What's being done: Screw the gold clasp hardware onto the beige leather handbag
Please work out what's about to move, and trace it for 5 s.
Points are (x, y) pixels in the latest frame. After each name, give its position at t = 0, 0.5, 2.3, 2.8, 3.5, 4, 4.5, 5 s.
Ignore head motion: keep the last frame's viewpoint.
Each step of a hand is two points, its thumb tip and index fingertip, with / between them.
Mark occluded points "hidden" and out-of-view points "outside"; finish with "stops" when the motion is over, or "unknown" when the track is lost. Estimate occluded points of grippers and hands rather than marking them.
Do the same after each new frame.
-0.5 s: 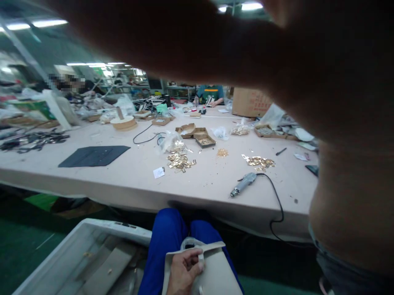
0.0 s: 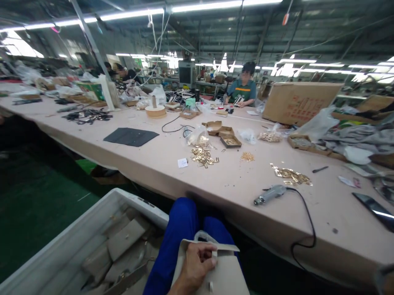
beige leather handbag: (212, 270) (212, 292) hidden hidden (212, 283) (205, 283) stops
gold clasp plate: hidden hidden hidden hidden (243, 228) (216, 260) (216, 266) (212, 264)

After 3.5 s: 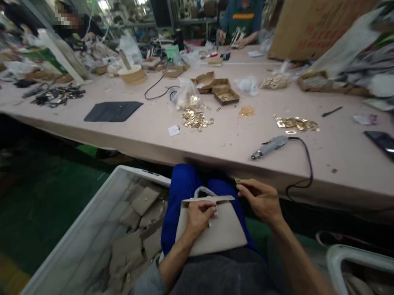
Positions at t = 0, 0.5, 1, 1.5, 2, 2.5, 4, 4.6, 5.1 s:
gold clasp plate: (238, 182) (215, 208) (215, 212) (212, 211) (214, 211) (211, 213) (213, 220) (212, 223) (211, 226)
left hand: (215, 208)/(215, 206) (215, 205)/(215, 207) (214, 207)/(215, 208) (212, 212)/(210, 210) (213, 213)/(211, 210) (210, 214)/(209, 210) (214, 211)/(210, 217) (216, 215)/(209, 215) (215, 216)/(208, 218)
right hand: (240, 187)/(239, 183) (220, 213)/(214, 208) (215, 215)/(213, 206) (214, 213)/(211, 204) (215, 208)/(214, 207) (210, 210)/(210, 209) (211, 220)/(216, 228) (212, 225)/(216, 233) (210, 229)/(216, 230)

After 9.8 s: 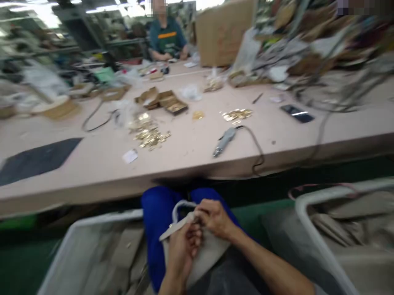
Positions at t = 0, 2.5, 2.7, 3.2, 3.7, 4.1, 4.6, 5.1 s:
beige leather handbag: (200, 246) (169, 231) (175, 241) (185, 239) (188, 241) (186, 244) (186, 246) (185, 248)
gold clasp plate: (196, 218) (171, 216) (168, 213) (178, 210) (181, 213) (179, 216) stops
gold clasp backing frame: hidden (154, 157) (163, 177) (183, 205) (181, 210) (180, 214) stops
left hand: (193, 217)/(196, 226) (170, 217)/(179, 217) (168, 216)/(176, 212) (179, 211)/(184, 207) (181, 214)/(186, 205) (181, 216)/(187, 207) (181, 216)/(186, 209) (184, 217)/(188, 211)
right hand: (195, 213)/(195, 220) (152, 156)/(154, 154) (162, 177)/(164, 175) (182, 204)/(182, 195) (180, 207)/(181, 205) (179, 209)/(179, 209) stops

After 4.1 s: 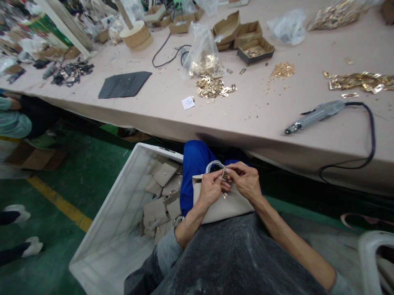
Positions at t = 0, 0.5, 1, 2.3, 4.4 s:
beige leather handbag: (223, 198) (223, 199) (222, 201) (226, 202) (217, 188)
left hand: (226, 175)/(232, 171) (226, 176)/(231, 172) (229, 178)/(232, 174) (228, 178)/(229, 174) (222, 177)/(223, 175)
right hand: (227, 170)/(226, 169) (227, 169)/(225, 170) (227, 169)/(225, 170) (226, 174)/(220, 171) (311, 110)/(326, 113)

